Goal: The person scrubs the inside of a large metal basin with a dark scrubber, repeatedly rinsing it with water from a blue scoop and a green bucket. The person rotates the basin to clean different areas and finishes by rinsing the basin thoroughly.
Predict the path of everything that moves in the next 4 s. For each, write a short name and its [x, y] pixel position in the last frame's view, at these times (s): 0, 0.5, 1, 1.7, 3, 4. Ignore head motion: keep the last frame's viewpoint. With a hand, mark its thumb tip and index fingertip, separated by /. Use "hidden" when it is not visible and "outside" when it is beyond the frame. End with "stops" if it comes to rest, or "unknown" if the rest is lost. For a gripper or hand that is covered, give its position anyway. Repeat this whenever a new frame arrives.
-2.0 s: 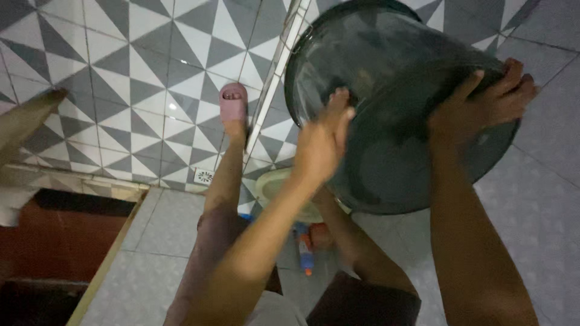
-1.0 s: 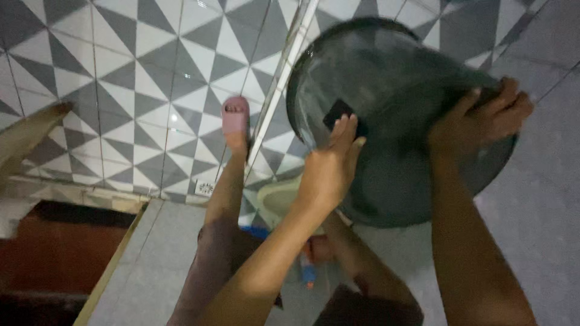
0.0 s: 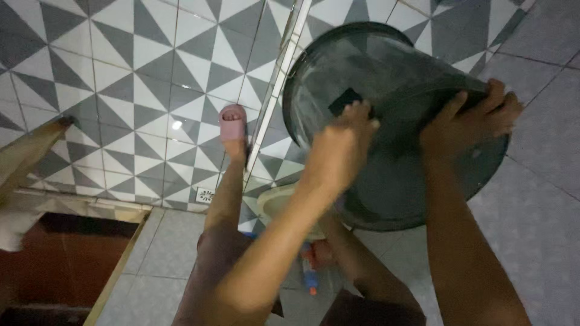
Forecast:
dark square scrubbing sheet: [348, 104] [359, 77] [341, 113] [321, 135] [312, 110] [316, 129]
left hand: [375, 118]/[366, 93] [378, 92]/[383, 77] [363, 133]/[353, 110] [330, 154]/[326, 134] [322, 121]/[322, 111] [327, 149]/[320, 131]

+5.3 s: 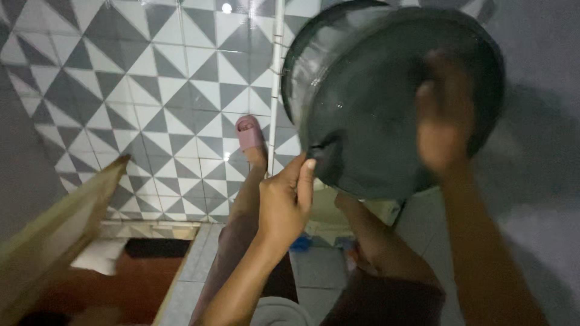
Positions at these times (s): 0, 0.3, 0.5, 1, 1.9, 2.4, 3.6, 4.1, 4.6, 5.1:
large dark basin: [394, 100] [425, 79] [452, 81] [396, 77] [417, 66] [381, 87] [376, 79] [382, 80] [379, 73] [381, 74]
dark square scrubbing sheet: [310, 152] [416, 177] [462, 158] [450, 157] [417, 153] [292, 91] [307, 97] [311, 62] [299, 86] [307, 70]
green scouring pad: hidden [413, 150] [443, 141] [402, 137] hidden hidden hidden hidden hidden hidden
left hand: [310, 163]/[311, 154] [419, 160]/[413, 149] [452, 147]/[454, 130] [411, 152]/[401, 138] [401, 158]/[393, 120] [307, 101]/[293, 87] [321, 99]/[313, 87] [318, 71]/[321, 78] [310, 86]/[304, 74] [313, 75]/[310, 67]
right hand: [424, 93]/[431, 65] [440, 174]/[444, 161] [460, 158]/[459, 157] [416, 76]/[420, 78] [419, 159]/[428, 153] [386, 91]/[417, 71] [368, 79]/[403, 59] [369, 86]/[400, 67] [364, 80]/[397, 59] [364, 83]/[397, 63]

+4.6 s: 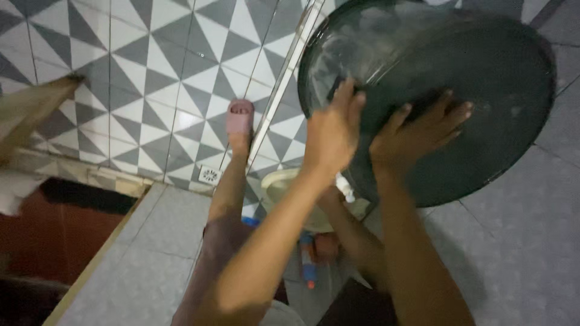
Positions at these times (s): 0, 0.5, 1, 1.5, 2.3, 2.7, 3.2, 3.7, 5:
large dark basin: [428, 100] [429, 101] [430, 106] [424, 109] [436, 103] [442, 97] [419, 122] [412, 113] [417, 103]
dark square scrubbing sheet: [342, 91] [352, 71] [340, 88] [328, 105] [364, 69] [363, 72] [363, 77] [338, 69] [347, 72]
left hand: [358, 96]/[350, 77] [360, 81]/[354, 67] [372, 44]/[369, 44] [341, 112]/[335, 97] [379, 72]/[375, 59] [377, 56]/[374, 43] [396, 83]/[387, 65] [351, 80]/[351, 75] [363, 85]/[359, 69]
right hand: [411, 103]/[452, 90] [409, 106]/[451, 94] [406, 110]/[446, 96] [464, 110]/[506, 96] [510, 137]/[555, 127] [511, 127]/[559, 124] [462, 115]/[506, 93] [413, 95]/[454, 67] [421, 94]/[462, 66]

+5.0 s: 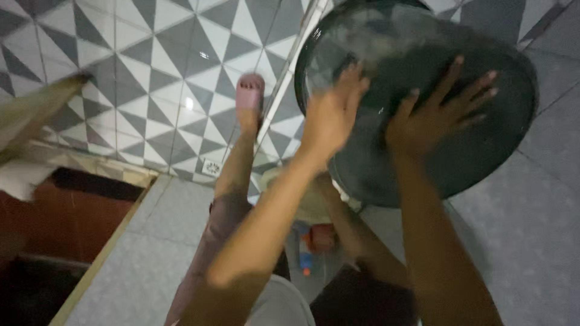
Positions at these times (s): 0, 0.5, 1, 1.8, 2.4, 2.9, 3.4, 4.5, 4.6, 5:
large dark basin: [415, 101] [416, 108] [413, 107] [417, 99] [411, 109] [413, 107] [409, 109] [416, 114] [417, 120] [427, 118]
dark square scrubbing sheet: [349, 71] [341, 71] [342, 89] [328, 94] [324, 117] [331, 87] [328, 111] [329, 120] [335, 104] [337, 131]
left hand: [364, 83]/[360, 68] [353, 87]/[349, 77] [360, 103]/[356, 84] [337, 108]/[335, 93] [343, 124]/[335, 111] [345, 105]/[340, 92] [352, 128]/[341, 113] [346, 134]/[340, 116] [344, 120]/[341, 102] [340, 153]/[338, 131]
right hand: [418, 93]/[458, 67] [417, 103]/[457, 75] [417, 98]/[459, 72] [422, 97]/[466, 71] [418, 101]/[463, 74] [420, 108]/[461, 84] [424, 98]/[467, 74] [420, 105]/[459, 74] [418, 111]/[456, 84] [418, 94]/[460, 66]

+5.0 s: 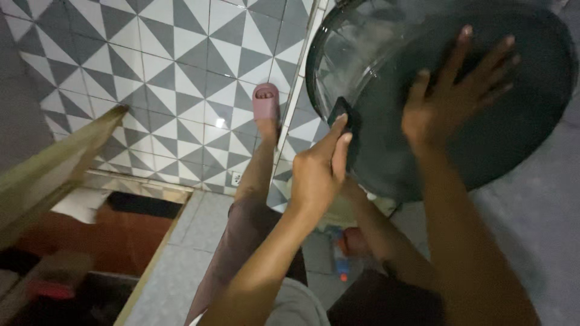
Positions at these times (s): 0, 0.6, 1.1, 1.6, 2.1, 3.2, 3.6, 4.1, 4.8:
large dark basin: [438, 95] [495, 105] [487, 105] [484, 87] [468, 94] [432, 128] [426, 120] [424, 120] [400, 128]
dark square scrubbing sheet: [341, 115] [515, 175] [506, 174] [497, 173] [487, 172] [448, 119] [456, 123] [478, 124] [475, 154]
green scouring pad: hidden [475, 159] [469, 162] [466, 151] [475, 154] [406, 156] [387, 156] [428, 129] [397, 168]
left hand: [346, 135]/[342, 115] [491, 156]/[490, 136] [474, 168]/[472, 149] [471, 157]/[467, 146] [481, 165]/[497, 145] [372, 95]/[377, 80] [377, 154]/[382, 142] [420, 113]/[429, 87] [408, 168]/[401, 144]
right hand: [424, 72]/[466, 36] [485, 188]/[483, 191] [430, 134]/[432, 135] [405, 126]/[408, 123] [496, 171]/[495, 157] [438, 137]/[460, 121] [447, 137]/[470, 122] [462, 140]/[489, 124] [474, 140]/[495, 123]

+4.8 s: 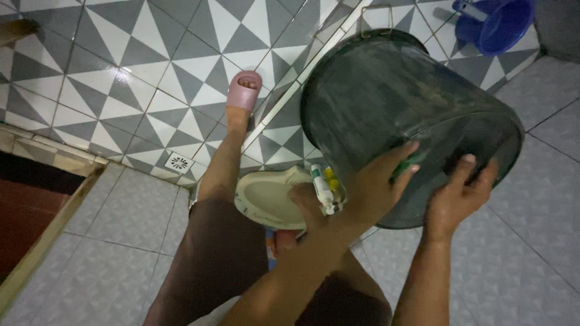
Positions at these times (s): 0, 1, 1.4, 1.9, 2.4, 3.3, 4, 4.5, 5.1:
large dark basin: [411, 129] [409, 130] [402, 134] [403, 131] [399, 124] [391, 126] [391, 123] [410, 132] [389, 134]
dark square scrubbing sheet: [464, 167] [428, 101] [408, 96] [401, 91] [410, 96] [401, 93] [400, 90] [478, 131] [357, 138]
green scouring pad: [403, 165] [399, 145] hidden hidden hidden hidden hidden [341, 124] [347, 187]
left hand: [414, 166]/[414, 142] [409, 148]/[398, 129] [408, 146]/[395, 130] [402, 146]/[391, 125] [392, 141]/[379, 121] [392, 139]/[377, 119] [392, 138]/[377, 117] [347, 128]/[345, 112] [356, 178]/[323, 154]
right hand: [471, 154]/[485, 144] [423, 113]/[422, 98] [414, 96]/[416, 91] [399, 84]/[413, 86] [415, 107]/[410, 95] [396, 96]/[409, 100] [403, 103]/[405, 92] [475, 138]/[484, 121] [356, 145]/[349, 133]

